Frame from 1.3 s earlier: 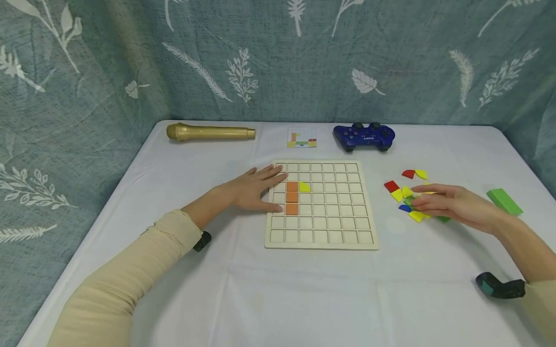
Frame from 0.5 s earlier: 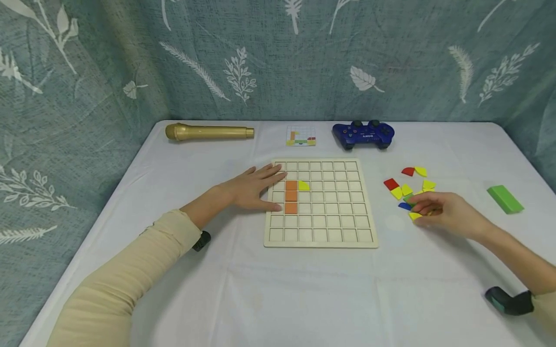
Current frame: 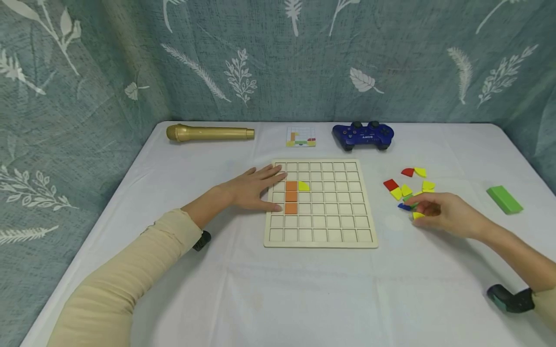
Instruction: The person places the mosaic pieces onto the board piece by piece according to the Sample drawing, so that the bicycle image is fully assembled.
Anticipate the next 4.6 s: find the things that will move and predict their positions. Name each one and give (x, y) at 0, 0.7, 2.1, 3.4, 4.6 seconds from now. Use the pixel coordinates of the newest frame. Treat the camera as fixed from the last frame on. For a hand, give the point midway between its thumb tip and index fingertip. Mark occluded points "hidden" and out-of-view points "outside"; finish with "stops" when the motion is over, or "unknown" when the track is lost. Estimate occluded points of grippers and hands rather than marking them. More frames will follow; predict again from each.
yellow quarter-circle tile: (417, 215) (370, 207) (282, 218) (277, 221) (278, 222)
right hand: (394, 214) (354, 207) (270, 218) (261, 210) (354, 174)

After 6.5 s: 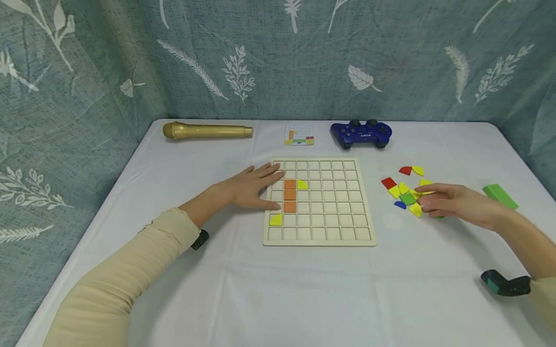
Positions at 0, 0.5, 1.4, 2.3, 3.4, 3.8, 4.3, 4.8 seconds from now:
yellow quarter-circle tile: (416, 209) (412, 208) (404, 205) (337, 216) (280, 231) (277, 231) stops
right hand: (401, 196) (393, 203) (384, 203) (327, 214) (269, 230) (267, 229) (268, 224) (261, 222)

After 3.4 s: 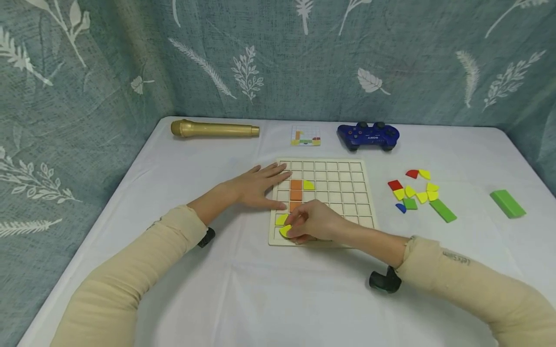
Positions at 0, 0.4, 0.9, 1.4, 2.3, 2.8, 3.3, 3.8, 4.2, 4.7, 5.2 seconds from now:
yellow quarter-circle tile: (425, 174) (425, 174) (425, 174) (425, 174) (425, 174) (425, 174) (425, 174) (425, 174) (424, 173) (427, 171) (419, 162)
right hand: (275, 229) (274, 229) (274, 224) (267, 222) (301, 209) (359, 177) (408, 161) (418, 162) (409, 167) (407, 168) (401, 160)

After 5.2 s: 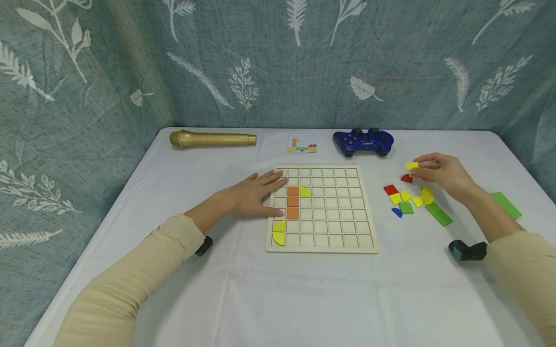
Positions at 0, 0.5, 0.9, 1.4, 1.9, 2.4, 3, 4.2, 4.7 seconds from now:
yellow quarter-circle tile: (412, 166) (377, 179) (358, 188) (331, 208) (307, 220) (295, 224) (292, 226) stops
right hand: (396, 165) (363, 178) (342, 185) (315, 203) (293, 215) (281, 221) (279, 218) (364, 181) (390, 182)

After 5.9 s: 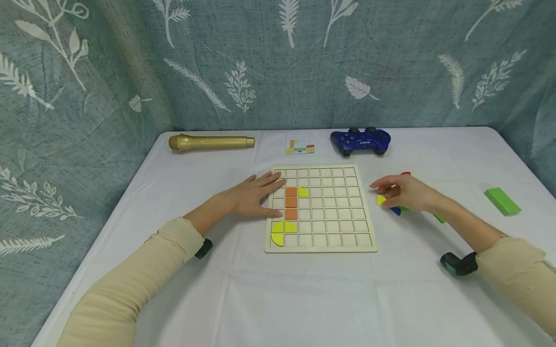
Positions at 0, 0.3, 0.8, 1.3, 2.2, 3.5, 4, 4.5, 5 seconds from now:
yellow quarter-circle tile: (381, 200) (379, 199) (377, 197) (358, 207) (307, 235) (290, 238) stops
right hand: (362, 196) (360, 197) (359, 196) (344, 203) (297, 230) (280, 230) (285, 224) (320, 207) (368, 184)

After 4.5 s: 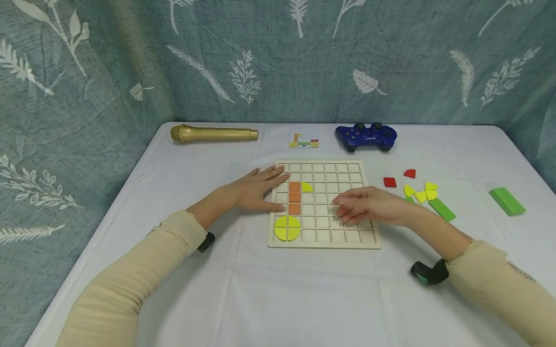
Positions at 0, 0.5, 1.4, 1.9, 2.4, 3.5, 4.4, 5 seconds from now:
green square tile: (409, 204) (409, 204) (409, 204) (409, 204) (410, 204) (415, 208) (386, 201) (344, 210)
right hand: (325, 203) (373, 181) (387, 182) (389, 196) (387, 200) (392, 198) (368, 197) (330, 204)

